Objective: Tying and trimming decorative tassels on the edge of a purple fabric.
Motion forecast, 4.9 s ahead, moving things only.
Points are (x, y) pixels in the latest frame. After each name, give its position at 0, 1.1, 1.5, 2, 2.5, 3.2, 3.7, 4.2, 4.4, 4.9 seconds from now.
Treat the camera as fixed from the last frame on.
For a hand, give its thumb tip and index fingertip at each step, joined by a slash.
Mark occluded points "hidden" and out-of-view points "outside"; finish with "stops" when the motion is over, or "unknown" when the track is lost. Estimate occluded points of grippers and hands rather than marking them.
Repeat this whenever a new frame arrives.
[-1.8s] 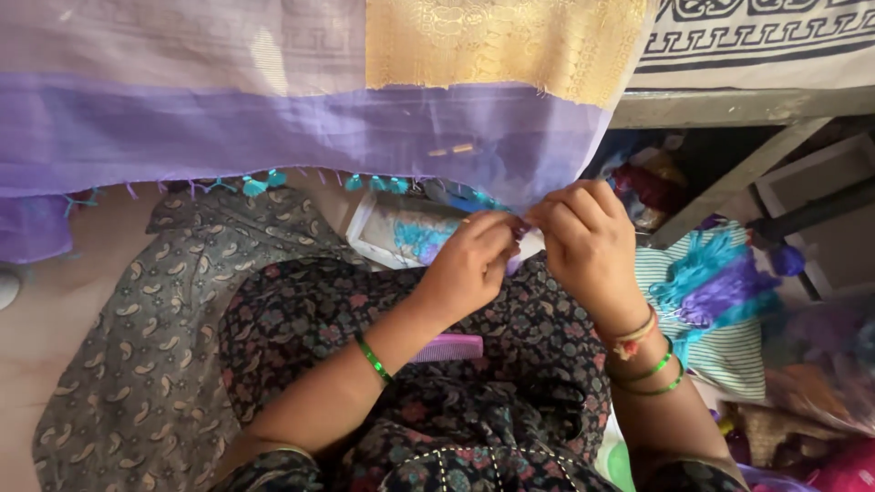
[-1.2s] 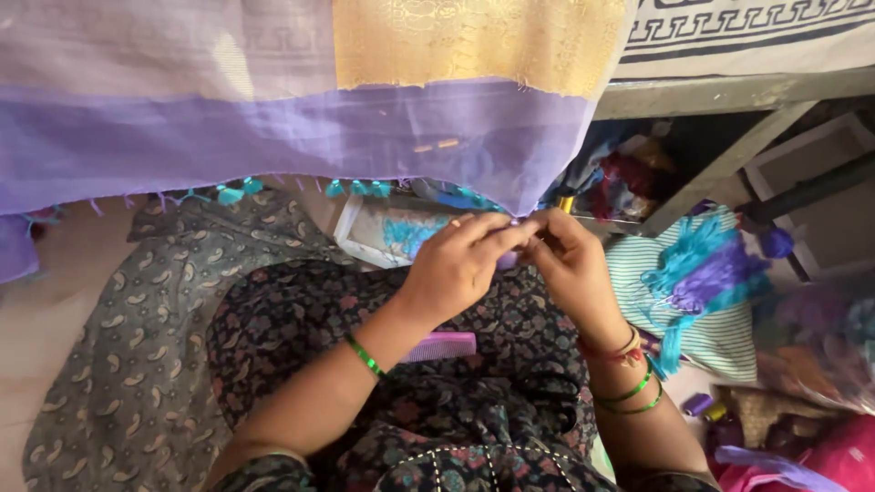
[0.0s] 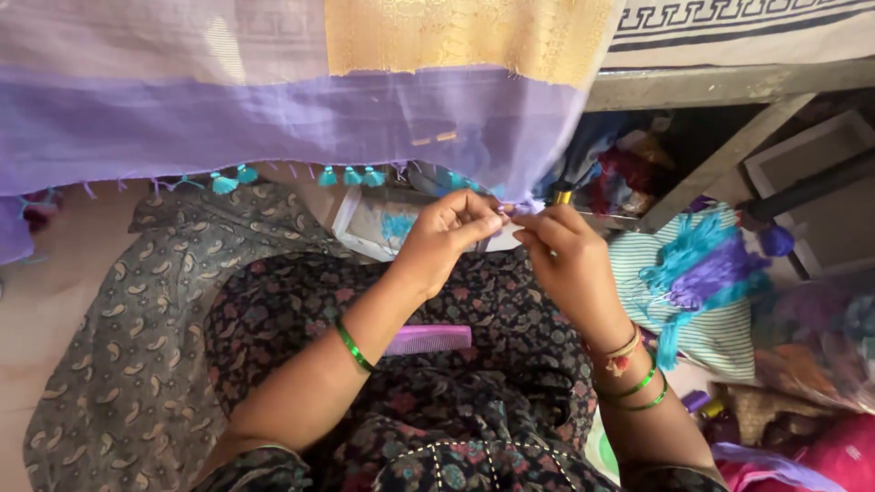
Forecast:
purple saree with gold border: (321, 87) hidden hidden (365, 104) (286, 108) (304, 134) (292, 145) (306, 123) (325, 106) (398, 84)
purple thread bundle: (503, 213) (486, 232) (503, 261) (506, 245) (492, 222) (510, 166) (492, 197) (475, 226) (485, 205) (494, 219)
black-handled scissors: hidden hidden hidden hidden hidden (562, 409) (554, 293) (587, 296) (604, 269) (598, 231)
left hand: (494, 220)/(491, 221) (500, 220)/(490, 212) (513, 233)/(510, 227) (485, 208)/(485, 211) (483, 235)/(483, 235) (506, 173)/(502, 170) (473, 200)/(469, 204) (481, 172)/(484, 172) (507, 168)/(510, 165) (503, 192)/(507, 188)
right hand: (521, 234)/(518, 220) (511, 210)/(507, 200) (530, 233)/(528, 222) (527, 221)/(533, 221) (497, 264)/(495, 259) (612, 445)/(592, 418) (577, 353)/(576, 355) (589, 353)/(608, 347) (619, 335)/(644, 323) (622, 288)/(640, 254)

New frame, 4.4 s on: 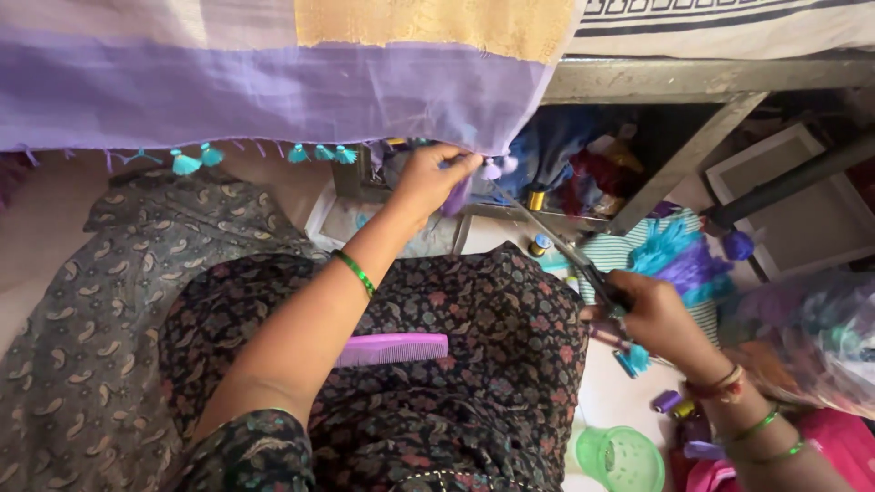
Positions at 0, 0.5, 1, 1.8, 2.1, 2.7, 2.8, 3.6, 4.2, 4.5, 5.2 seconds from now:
purple saree with gold border: (295, 61) (361, 40) (361, 40) (361, 40) (361, 40) (361, 40) (361, 40) (361, 40) (361, 40) (361, 40) (342, 50)
purple thread bundle: (458, 195) (468, 209) (480, 201) (490, 263) (441, 252) (444, 261) (448, 259) (480, 244) (494, 261) (526, 272) (483, 243)
black-handled scissors: (571, 254) (563, 217) (552, 199) (499, 341) stops
left hand: (478, 160)/(481, 157) (475, 183)/(479, 180) (481, 182)/(487, 184) (483, 231)/(498, 242) (411, 221)/(425, 223) (456, 273)/(460, 246) (451, 267)/(451, 260) (465, 271)/(459, 269) (471, 287)/(454, 286) (430, 182)/(415, 157) (441, 209)/(440, 207)
right hand: (587, 316)/(610, 304) (587, 269)/(603, 238) (606, 242)/(597, 224) (483, 315)/(474, 292) (471, 292)/(462, 287) (461, 257)/(461, 246) (465, 255)/(469, 246) (512, 214)/(513, 215) (562, 215)/(558, 214) (542, 225)/(546, 223) (479, 217)/(473, 199)

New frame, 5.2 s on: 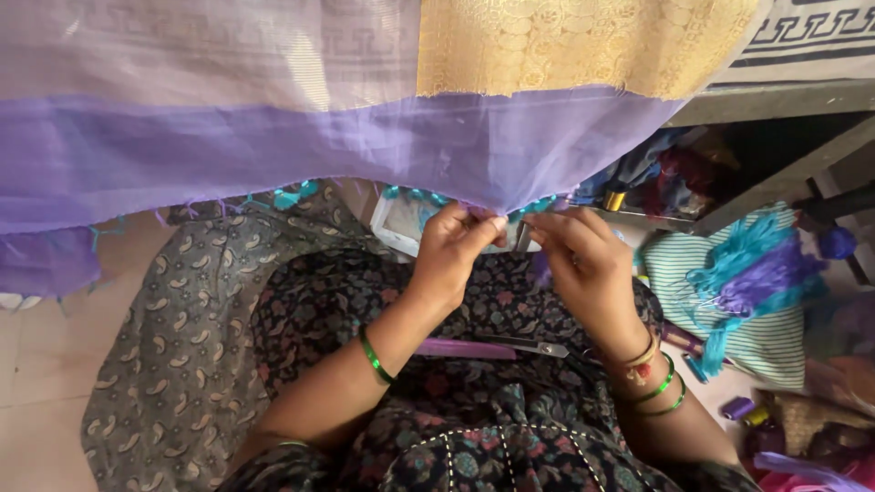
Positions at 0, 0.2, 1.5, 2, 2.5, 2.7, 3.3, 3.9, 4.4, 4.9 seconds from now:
purple saree with gold border: (399, 104) (394, 112) (394, 115) (388, 116) (376, 118) (374, 122) (368, 120) (378, 111) (369, 115) (369, 122)
purple thread bundle: (541, 267) (538, 263) (517, 243) (509, 251) (501, 259) (511, 276) (504, 260) hidden hidden (499, 273)
thin metal needle: hidden hidden hidden hidden hidden (570, 223) (625, 229) hidden hidden (549, 215)
left hand: (495, 222)/(495, 220) (500, 237)/(499, 236) (501, 245)/(499, 245) (505, 248)/(498, 244) (509, 220)/(522, 215) (518, 229)/(540, 223) (526, 221)/(541, 219) (530, 213)/(537, 220) (529, 212)/(535, 219) (510, 205)/(525, 224)
right hand: (538, 236)/(533, 218) (542, 234)/(524, 220) (536, 234)/(523, 225) (519, 243)/(512, 234) (551, 229)/(548, 216) (560, 230)/(555, 220) (545, 224)/(557, 230) (558, 187)/(573, 185) (556, 179)/(574, 178) (569, 201)/(587, 201)

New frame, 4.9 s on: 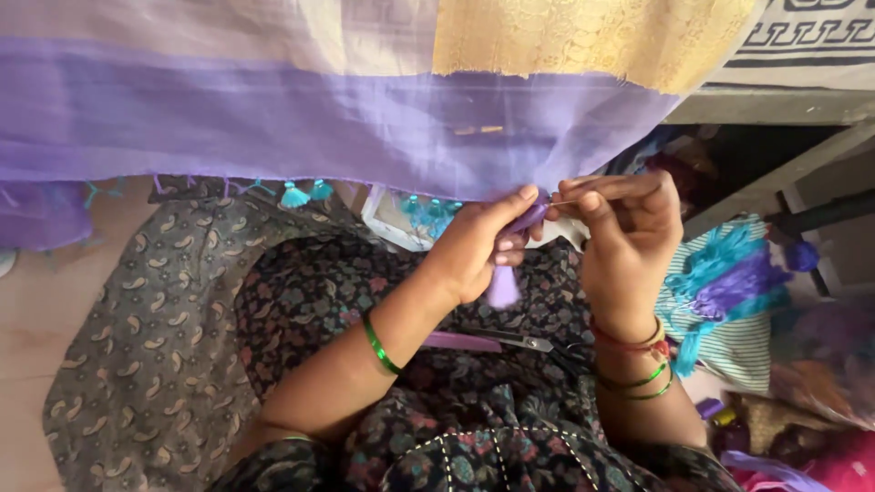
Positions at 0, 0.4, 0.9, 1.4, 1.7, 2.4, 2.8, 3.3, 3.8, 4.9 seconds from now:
purple thread bundle: (509, 260) (501, 270) (541, 244) (551, 257) (557, 256) (541, 256) (504, 254) (513, 229) (508, 239) (559, 274)
thin metal needle: (566, 202) (566, 215) (583, 242) (598, 250) (596, 280) hidden hidden hidden hidden hidden
left hand: (524, 192)/(537, 212) (532, 232)/(526, 237) (546, 255)/(557, 248) (565, 270)/(574, 261) (560, 274)/(567, 264) (506, 274)/(505, 265) (483, 248)/(486, 239) (511, 251)/(508, 247) (507, 257)/(497, 248) (499, 237)/(495, 186)
right hand: (587, 190)/(605, 190) (585, 200)/(604, 203) (620, 236)/(627, 238) (637, 240)/(641, 253) (606, 308)/(631, 316) (589, 217)/(612, 212) (551, 210)/(574, 198) (541, 215)/(558, 200) (557, 226)/(578, 224) (673, 350)/(701, 342)

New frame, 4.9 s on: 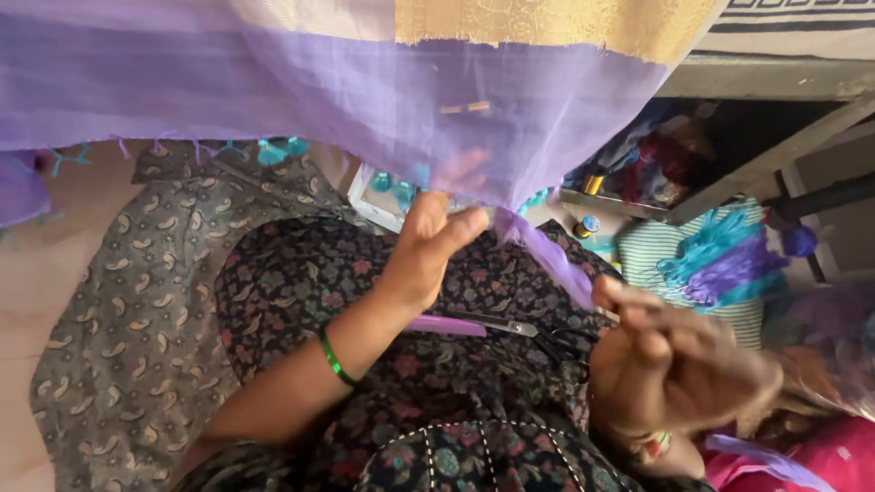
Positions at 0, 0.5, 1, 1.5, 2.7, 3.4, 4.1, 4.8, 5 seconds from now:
purple saree with gold border: (380, 57) (365, 53) (386, 53) (386, 42) (387, 50) (371, 38) (383, 42) (403, 42) (397, 36)
purple thread bundle: (547, 256) (537, 233) (527, 251) (544, 226) (496, 238) (498, 196) (503, 222) (496, 202) (498, 204)
pink comb: (437, 324) (437, 324) (437, 324) (437, 324) (437, 324) (437, 324) (437, 324) (416, 352) (409, 355)
left hand: (485, 218)/(480, 165) (488, 192)/(504, 185) (492, 208)/(503, 227) (511, 194)/(522, 174) (486, 216)/(498, 216) (500, 190)/(507, 191) (494, 199)/(483, 188) (524, 181)/(526, 183) (520, 177)/(518, 181)
right hand: (662, 332)/(691, 323) (652, 259)/(684, 262) (632, 252)/(654, 257) (657, 252)/(677, 260) (525, 305)/(525, 282) (504, 203)/(481, 198) (515, 187)/(498, 199) (463, 354)/(445, 332) (448, 357)/(448, 345)

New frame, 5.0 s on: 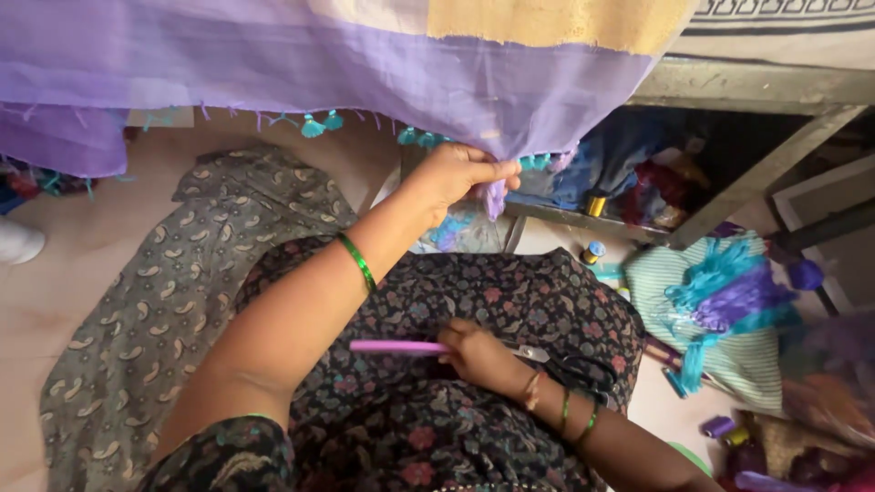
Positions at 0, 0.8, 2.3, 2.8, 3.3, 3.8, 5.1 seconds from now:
purple saree with gold border: (407, 46) (418, 44) (421, 53) (403, 64) stops
purple thread bundle: (494, 197) (491, 189) (495, 202) (491, 209) (514, 221) (505, 229) (515, 231)
pink comb: (407, 347) (521, 208) (530, 237) (459, 338) stops
left hand: (513, 170)/(513, 177) (510, 174)/(511, 182) (513, 174)/(514, 185) (494, 219)/(495, 233) (499, 195)/(504, 202) (513, 187)/(518, 192) (506, 189)/(515, 198)
right hand: (446, 358)/(447, 346) (594, 218)/(570, 193) (588, 250)/(569, 226) (539, 243)/(536, 231) (521, 221)/(501, 242) (523, 285)/(506, 285) (530, 259)/(509, 276)

